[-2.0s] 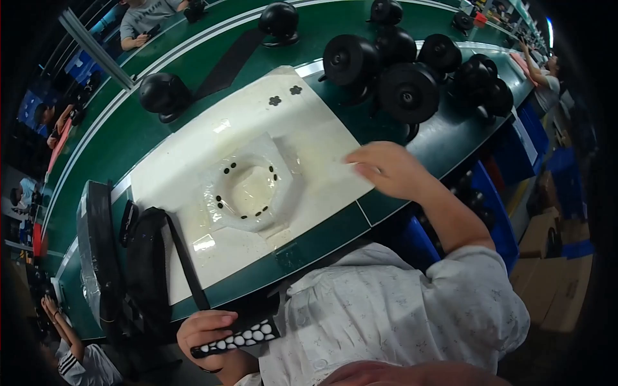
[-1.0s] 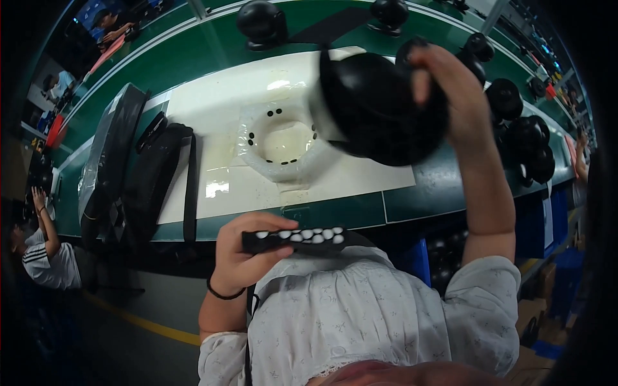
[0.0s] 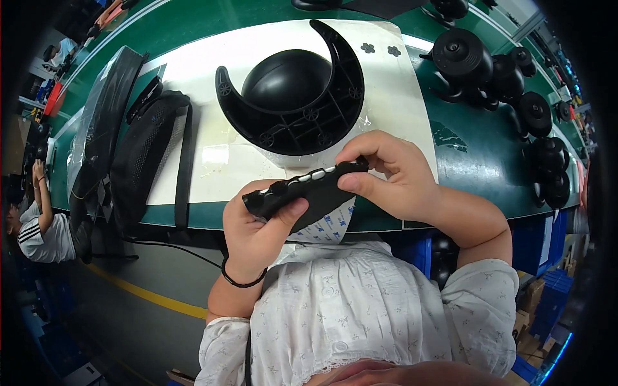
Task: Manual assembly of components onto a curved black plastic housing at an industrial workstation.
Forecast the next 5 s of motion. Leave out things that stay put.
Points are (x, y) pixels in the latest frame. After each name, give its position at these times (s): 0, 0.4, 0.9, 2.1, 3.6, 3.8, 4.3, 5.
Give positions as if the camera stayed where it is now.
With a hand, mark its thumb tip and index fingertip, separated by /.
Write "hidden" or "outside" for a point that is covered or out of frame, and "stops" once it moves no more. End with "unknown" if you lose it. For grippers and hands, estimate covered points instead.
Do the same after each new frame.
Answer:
black adhesive pad sheet with 3M backing: (311, 196) (313, 196) (314, 206) (334, 176) (329, 181) (327, 179) (325, 180) (317, 200)
small round black rubber pad: hidden (349, 211) (371, 194) (329, 24) (385, 96) (370, 90) (365, 91) (361, 91)
small round black rubber pad: hidden hidden (328, 180) (322, 42) (342, 143) (341, 145) (340, 142) hidden
left hand: (307, 205)/(291, 186) (300, 206)/(291, 199) (312, 211)/(306, 203) (318, 169)/(313, 159) (312, 172)/(312, 166) (316, 170)/(308, 172) (316, 169)/(305, 167) (302, 179)/(310, 167)
right hand: (345, 189)/(340, 162) (361, 203)/(358, 205) (330, 214)/(341, 216) (353, 103)/(337, 5) (388, 110)/(391, 96) (376, 97)/(377, 89) (378, 140)/(383, 107) (321, 209)/(317, 194)

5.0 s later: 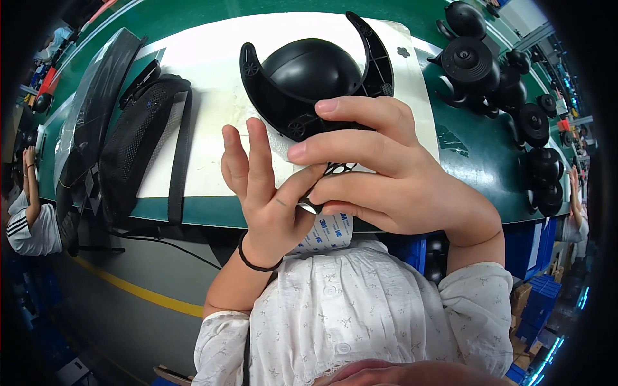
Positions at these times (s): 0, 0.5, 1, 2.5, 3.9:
black adhesive pad sheet with 3M backing: (326, 198) (322, 202) (320, 197) (337, 190) (342, 180)
left hand: (311, 176)/(321, 163) (304, 178)/(311, 168) (315, 181)/(310, 178) (330, 189)/(318, 177) (337, 187)/(314, 181)
right hand: (336, 209)/(334, 192) (336, 198)/(343, 170) (339, 262)/(326, 254) (326, 159)/(259, 166) (386, 36)/(382, 29)

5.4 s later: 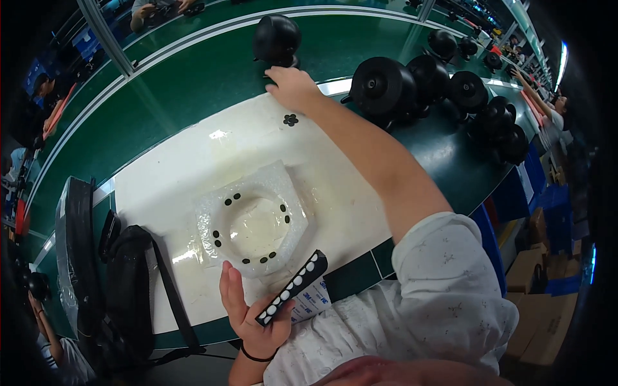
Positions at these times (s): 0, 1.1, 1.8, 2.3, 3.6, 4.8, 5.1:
black adhesive pad sheet with 3M backing: (295, 288) (283, 298) (285, 294) (292, 296) (292, 299) (293, 282) (291, 282)
black round housing with crescent base: (277, 42) (400, 113) stops
black round housing with crescent base: (382, 89) (237, 225) (241, 230) stops
left hand: (289, 298)/(271, 295) (282, 309)/(268, 296) (278, 307)/(261, 291) (294, 304)/(273, 301) (298, 298)/(284, 295) (285, 272)/(275, 276) (282, 272)/(275, 277)
right hand: (271, 90)/(270, 82) (245, 169)/(244, 184) (332, 284)/(321, 243) (329, 280)/(313, 266) (329, 312)/(310, 322) (317, 249)/(293, 210) (315, 245)/(291, 219)

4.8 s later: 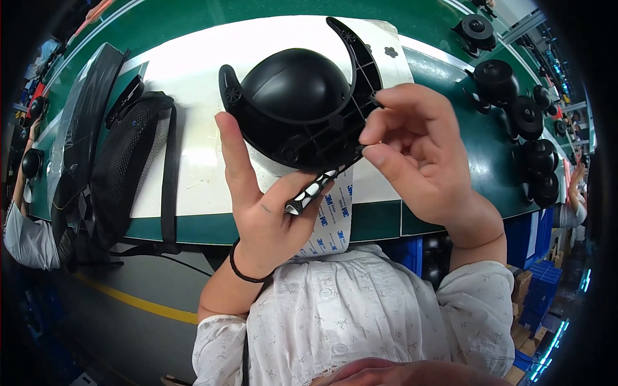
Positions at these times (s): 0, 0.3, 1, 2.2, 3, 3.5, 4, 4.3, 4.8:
black adhesive pad sheet with 3M backing: (323, 193) (320, 192) (323, 193) (320, 210) (322, 207) (314, 218) (315, 216) (328, 204) (331, 204)
black round housing with crescent base: (301, 102) (298, 102) (301, 102) (299, 102) (299, 102) (299, 102) (293, 100) (290, 106) (276, 110)
left hand: (315, 180)/(310, 174) (312, 180)/(308, 177) (324, 182)/(306, 180) (324, 222)/(295, 207) (325, 210)/(296, 206) (327, 221)/(293, 214) (330, 208)/(303, 206) (332, 207)/(308, 205) (335, 210)/(309, 208)
right hand: (375, 157)/(378, 93) (368, 156)/(364, 111) (384, 109)/(378, 96) (357, 210)/(358, 187) (354, 241)/(360, 241) (343, 196)/(349, 171) (321, 174)/(290, 173) (301, 98)/(279, 2) (262, 89)/(247, 13)

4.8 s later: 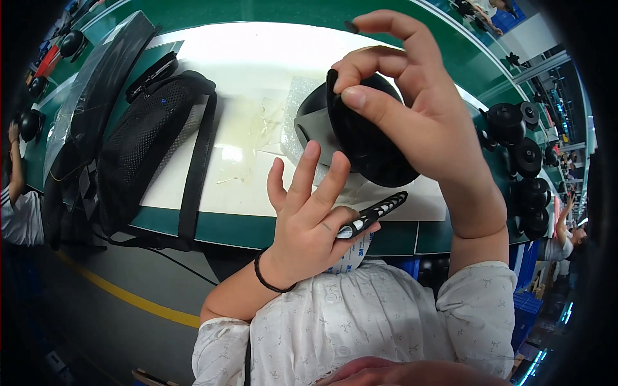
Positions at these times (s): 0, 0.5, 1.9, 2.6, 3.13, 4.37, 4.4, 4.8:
black adhesive pad sheet with 3M backing: (367, 219) (363, 217) (353, 219) (340, 216) (341, 218) (357, 213) (355, 217) (351, 230)
black round housing with crescent base: (357, 125) (365, 124) (453, 89) (442, 17) (480, 54) stops
black round housing with crescent base: (504, 124) (504, 124) (504, 124) (504, 124) (505, 125) (363, 117) stops
left hand: (370, 224)/(346, 220) (366, 222)/(343, 216) (350, 226)/(332, 217) (337, 225)/(322, 213) (338, 227)/(320, 218) (338, 223)/(340, 207) (339, 224)/(345, 208) (336, 229)/(358, 211)
right hand: (352, 102)/(355, 26) (412, 111)/(412, 75) (416, 66)/(390, 71) (405, 51)/(407, 45) (479, 138)/(483, 132) (395, 214)/(393, 190) (397, 217)/(395, 193) (384, 236)/(388, 227)

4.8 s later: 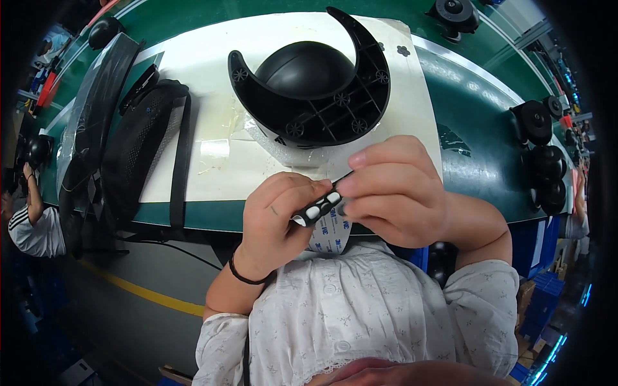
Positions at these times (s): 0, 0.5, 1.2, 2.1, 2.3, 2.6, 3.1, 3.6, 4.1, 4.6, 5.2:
black adhesive pad sheet with 3M backing: (323, 207) (323, 197) (338, 175) (329, 179) (329, 179) (331, 176) (327, 177) (332, 192) (326, 201) (316, 207) (323, 192)
small round black rubber pad: (342, 208) (371, 203) outside (383, 66) (389, 124) (402, 88) (383, 80) stops
left hand: (311, 207)/(327, 186) (323, 204)/(314, 191) (328, 182)/(314, 170) (330, 169)/(319, 156) (325, 171)/(310, 161) (331, 168)/(313, 161) (331, 168)/(309, 163) (327, 196)/(305, 184) (320, 208)/(295, 196) (317, 203)/(297, 193) (316, 201)/(292, 188)
right hand: (352, 212)/(350, 201) (348, 222)/(341, 211) (372, 104)/(387, 5) (379, 142)/(388, 60) (387, 152)/(394, 109) (412, 103)/(413, 84) (401, 89)/(398, 81) (380, 194)/(393, 143) (387, 187)/(384, 141) (378, 199)/(378, 195) (372, 201)/(365, 202)

